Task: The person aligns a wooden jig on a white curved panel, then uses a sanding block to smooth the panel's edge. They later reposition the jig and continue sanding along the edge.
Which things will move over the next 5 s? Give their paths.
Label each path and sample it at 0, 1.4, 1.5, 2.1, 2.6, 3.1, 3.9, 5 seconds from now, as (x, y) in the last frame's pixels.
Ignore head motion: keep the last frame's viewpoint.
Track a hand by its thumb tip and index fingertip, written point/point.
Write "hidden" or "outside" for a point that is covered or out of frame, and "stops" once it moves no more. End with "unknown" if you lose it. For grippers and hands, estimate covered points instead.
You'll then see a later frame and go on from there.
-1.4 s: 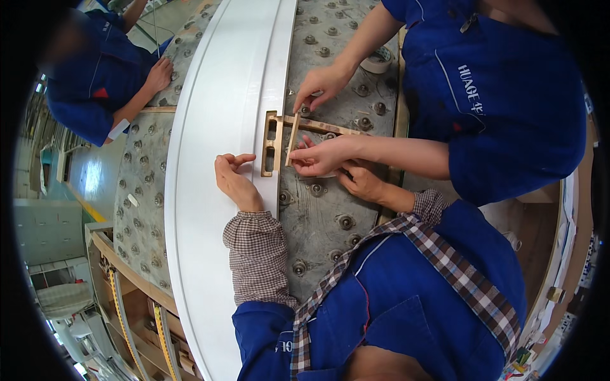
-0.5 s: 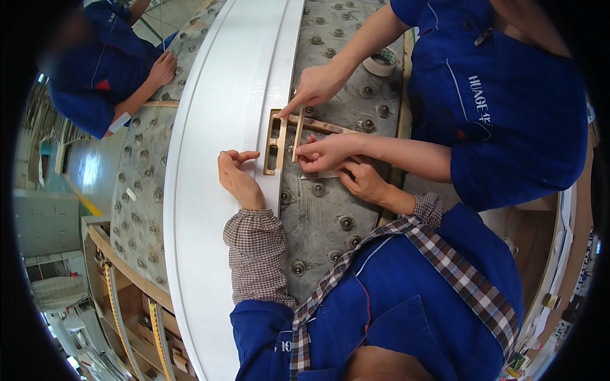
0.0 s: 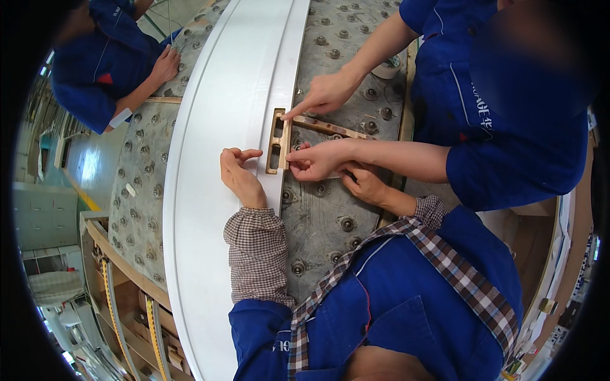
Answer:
thin wooden sanding stick: (287, 143) (278, 139) (278, 141) (279, 138) (245, 121) (257, 126) (270, 127) (285, 126)
left hand: (224, 151)/(241, 151) (229, 150)/(247, 153) (230, 151)/(248, 154) (267, 141)/(273, 146) (259, 141)/(273, 159) (261, 144)/(269, 168) (280, 152)/(288, 170) (233, 151)/(248, 150)
right hand: (342, 176)/(339, 170) (296, 156)/(291, 138) (297, 153)/(292, 134) (289, 133)/(296, 106) (273, 127)/(273, 96) (288, 141)/(263, 128) (288, 134)/(291, 115) (271, 326)/(285, 302)

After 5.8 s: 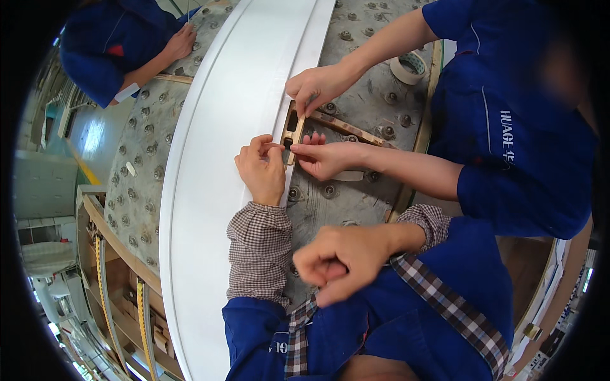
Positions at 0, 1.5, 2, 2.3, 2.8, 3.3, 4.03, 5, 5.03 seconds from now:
left hand: (273, 148)/(273, 140) (292, 164)/(282, 170) (294, 165)/(284, 170) (300, 164)/(289, 166) (308, 161)/(299, 165) (302, 165)/(294, 168) (301, 164)/(290, 169) (295, 166)/(287, 168) (295, 166)/(287, 168)
right hand: (325, 306)/(332, 281) (322, 210)/(334, 206) (323, 210)/(334, 207) (326, 211)/(335, 208) (326, 207)/(337, 205) (317, 187)/(319, 180) (297, 131)/(303, 142) (293, 130)/(298, 143) (293, 130)/(298, 143)

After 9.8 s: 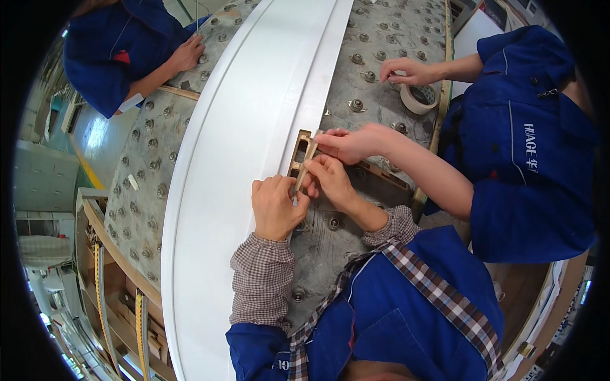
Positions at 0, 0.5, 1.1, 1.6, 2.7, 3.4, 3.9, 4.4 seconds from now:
left hand: (301, 191)/(295, 189) (294, 177)/(291, 186) (255, 168)/(268, 167) (246, 168)/(262, 162) (281, 171)/(279, 152) (256, 170)/(263, 159) (255, 170)/(265, 160) (257, 169)/(269, 160)
right hand: (309, 160)/(308, 170) (316, 192)/(321, 190) (320, 205)/(322, 201) (319, 209)/(321, 206) stops

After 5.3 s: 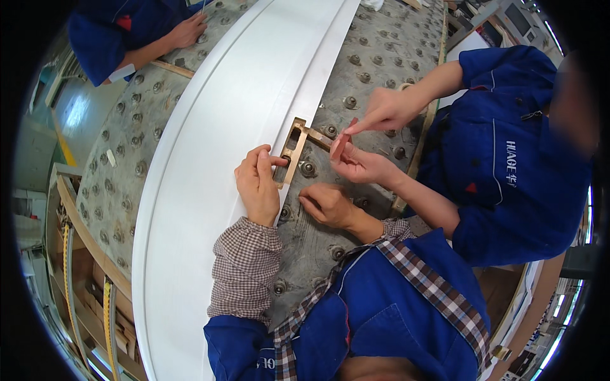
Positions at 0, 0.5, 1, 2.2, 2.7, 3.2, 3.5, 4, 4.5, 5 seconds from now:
left hand: (262, 151)/(268, 148) (265, 150)/(273, 152) (262, 149)/(272, 167) (284, 155)/(284, 164) (288, 157)/(287, 161) (285, 158)/(284, 163) stops
right hand: (302, 201)/(304, 197) (303, 199)/(304, 196) (307, 198)/(307, 195) (381, 112)/(381, 105) (378, 125)/(379, 115) (374, 125)/(374, 116) (369, 128)/(369, 120) (366, 128)/(367, 122) (368, 128)/(366, 122) (360, 134)/(364, 123)

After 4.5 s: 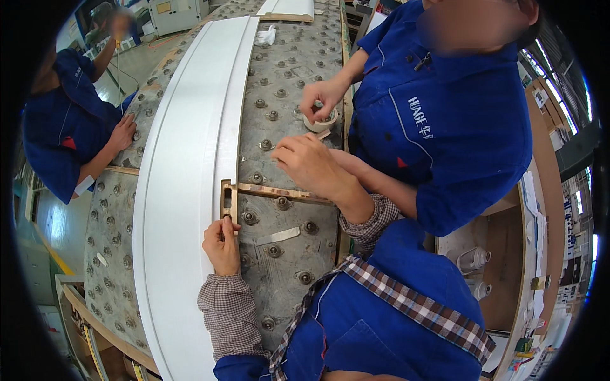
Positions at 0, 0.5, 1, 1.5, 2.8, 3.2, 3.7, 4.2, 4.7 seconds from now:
thin wooden sanding stick: (322, 136) (322, 136) (322, 136) (322, 136) hidden (299, 137) (230, 217) (224, 208) (224, 216)
left hand: (227, 219)/(231, 223) (227, 219)/(232, 225) (227, 219)/(233, 224) (226, 218)/(233, 225) (228, 218)/(233, 224) (226, 218)/(231, 220) (242, 222)/(231, 210) (231, 226)/(227, 222) (229, 228)/(226, 222)
right hand: (284, 164)/(280, 160) (277, 173)/(275, 163) (278, 174)/(277, 164) (278, 177)/(277, 167) (304, 137)/(309, 122) (309, 147)/(314, 139) (252, 212)/(246, 204) (243, 202)/(242, 206) (238, 212)/(242, 214)

